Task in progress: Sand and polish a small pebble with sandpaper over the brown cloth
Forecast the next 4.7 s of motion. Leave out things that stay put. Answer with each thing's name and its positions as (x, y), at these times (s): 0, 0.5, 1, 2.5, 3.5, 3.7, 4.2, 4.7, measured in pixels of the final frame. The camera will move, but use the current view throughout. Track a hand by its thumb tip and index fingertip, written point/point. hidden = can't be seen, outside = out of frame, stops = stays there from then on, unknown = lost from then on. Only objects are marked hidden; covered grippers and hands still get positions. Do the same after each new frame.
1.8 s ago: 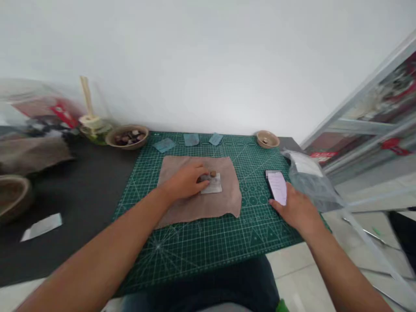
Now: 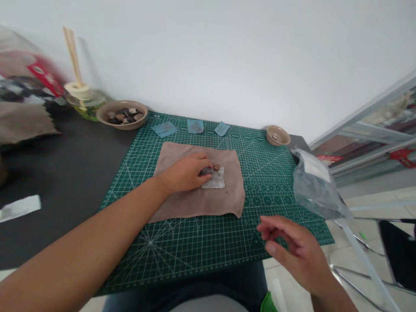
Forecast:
small brown pebble: (216, 167) (215, 166) (221, 158) (214, 165) (225, 157) (233, 151) (220, 160) (219, 163)
left hand: (210, 176)/(213, 173) (210, 176)/(211, 175) (211, 177)/(212, 171) (209, 178)/(211, 172) (210, 167)/(211, 159) (201, 143)/(206, 145) (201, 139)/(217, 150) (200, 140)/(218, 153)
right hand: (267, 241)/(261, 220) (214, 168)/(215, 170) (225, 161)/(215, 156) (216, 170)/(212, 164) (227, 160)/(227, 153) (234, 153)/(234, 148) (223, 160)/(224, 156) (219, 162)/(221, 159)

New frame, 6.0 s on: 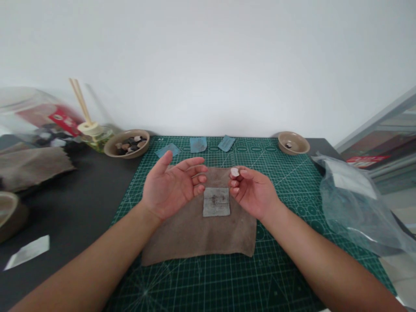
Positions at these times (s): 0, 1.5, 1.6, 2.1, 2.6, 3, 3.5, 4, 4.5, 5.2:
small brown pebble: (235, 172) (234, 175) (232, 176) (220, 186) (219, 185) (221, 184) (219, 187) (218, 187) stops
left hand: (174, 151)/(202, 160) (175, 153)/(204, 163) (179, 154)/(206, 164) (187, 162)/(212, 171) (187, 163)/(213, 171) (190, 164)/(214, 171) stops
right hand: (239, 173)/(238, 171) (239, 175)/(236, 174) (237, 177)/(235, 174) (220, 192)/(225, 185) (219, 191)/(224, 185) (217, 195)/(220, 185) (216, 196)/(217, 188) (217, 195)/(213, 185) (219, 195)/(210, 187) (219, 198)/(208, 187)

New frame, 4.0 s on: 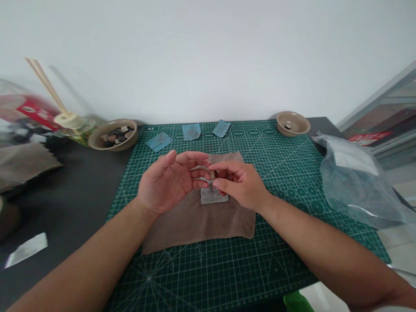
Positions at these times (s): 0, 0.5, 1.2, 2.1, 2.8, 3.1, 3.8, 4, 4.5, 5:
small brown pebble: (213, 175) (214, 180) (213, 179) (212, 182) (207, 189) (212, 180) (212, 177) (212, 178) (217, 179) (217, 180)
left hand: (179, 153)/(207, 159) (178, 154)/(208, 160) (179, 154)/(209, 160) (213, 193)/(213, 174) (208, 196)/(223, 170) (210, 188)/(214, 178) (209, 186)/(209, 185) (208, 185)/(209, 186) (210, 187)/(213, 183) (209, 186)/(215, 183)
right hand: (212, 184)/(207, 174) (215, 184)/(205, 176) (215, 187)/(203, 176) (214, 185)/(209, 181) (209, 192)/(206, 190) (210, 188)/(212, 176) (213, 185)/(210, 173) (213, 185)/(207, 174) (218, 186)/(218, 176) (216, 186)/(217, 177)

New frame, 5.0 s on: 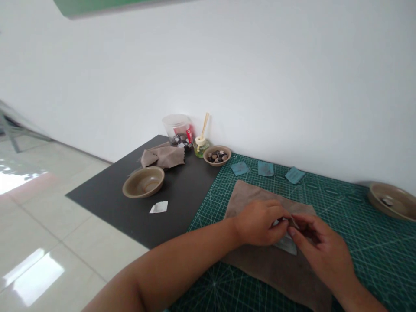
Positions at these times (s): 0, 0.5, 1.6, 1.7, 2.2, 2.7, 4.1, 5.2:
small brown pebble: (293, 222) (297, 215) (295, 212) (294, 212) (291, 216) (291, 220) (293, 219) (297, 221)
left hand: (287, 225)/(291, 223) (286, 224)/(292, 219) (279, 237)/(287, 222) (279, 236)/(286, 222) (281, 236)/(288, 225) (283, 237)/(287, 226) (283, 240)/(284, 225) (292, 225)/(299, 220)
right hand: (291, 228)/(290, 219) (293, 224)/(292, 213) (295, 214)/(293, 210) (295, 215)/(293, 210) (289, 221)/(286, 215) (290, 225)/(287, 217) (295, 225)/(291, 221) (297, 225)/(295, 216)

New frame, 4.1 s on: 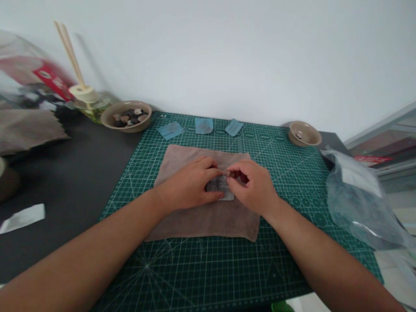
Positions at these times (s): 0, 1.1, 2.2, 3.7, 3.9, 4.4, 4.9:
left hand: (221, 195)/(222, 181) (222, 180)/(227, 173) (220, 181)/(228, 176) (220, 180)/(222, 173) (220, 187)/(221, 175) (220, 195)/(223, 176) (216, 189)/(229, 171)
right hand: (229, 178)/(225, 176) (225, 179)/(226, 170) (226, 183)/(229, 177) (229, 176)/(231, 172) (232, 173)/(231, 169) (232, 174)/(228, 170) (232, 181)/(226, 170)

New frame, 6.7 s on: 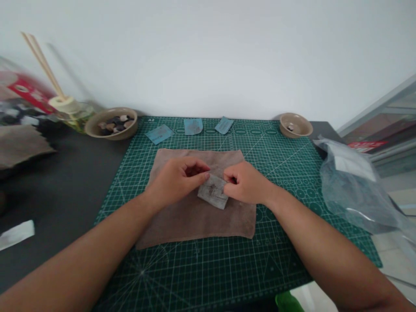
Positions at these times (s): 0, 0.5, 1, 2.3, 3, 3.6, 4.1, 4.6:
left hand: (211, 175)/(209, 171) (208, 182)/(209, 182) unknown
right hand: (226, 185)/(235, 189) (226, 178)/(227, 183) (223, 189)/(212, 178) (222, 188)/(211, 178) stops

